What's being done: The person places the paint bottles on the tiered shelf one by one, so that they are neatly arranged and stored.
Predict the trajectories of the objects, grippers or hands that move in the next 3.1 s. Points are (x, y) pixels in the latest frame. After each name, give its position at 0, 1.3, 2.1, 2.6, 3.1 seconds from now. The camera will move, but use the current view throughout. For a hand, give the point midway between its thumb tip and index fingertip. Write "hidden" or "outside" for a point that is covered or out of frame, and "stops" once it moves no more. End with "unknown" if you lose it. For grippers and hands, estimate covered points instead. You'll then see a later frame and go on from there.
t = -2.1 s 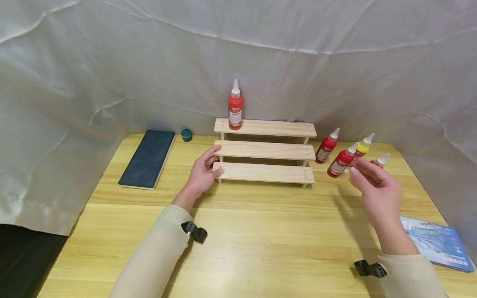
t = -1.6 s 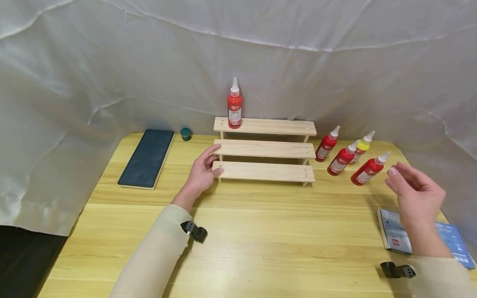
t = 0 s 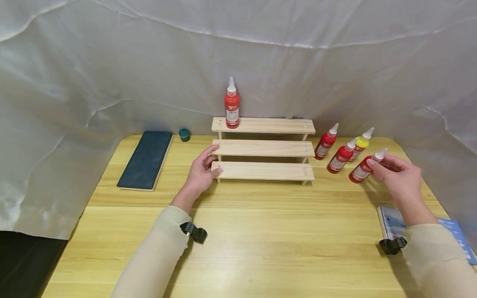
red paint bottle: (365, 168) (384, 156) (372, 124) (346, 108) (320, 105)
right hand: (373, 158) (404, 140) (393, 106) (360, 92) (328, 90)

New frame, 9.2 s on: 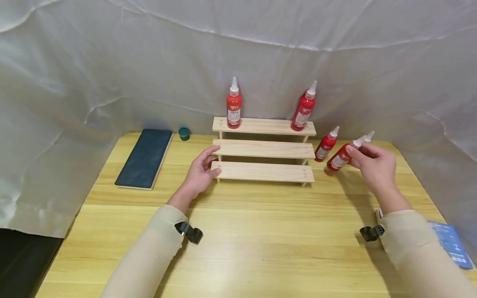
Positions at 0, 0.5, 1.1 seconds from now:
red paint bottle: (342, 156) (342, 148) (330, 140)
right hand: (349, 145) (350, 136) (341, 125)

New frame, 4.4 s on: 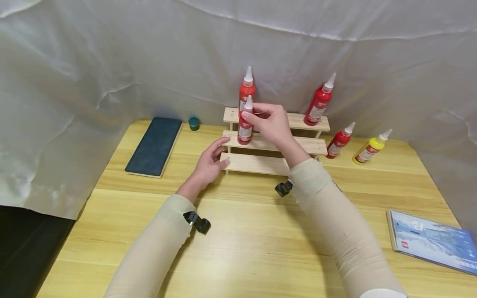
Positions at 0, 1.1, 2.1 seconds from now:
right hand: (245, 110) (244, 112) (259, 121)

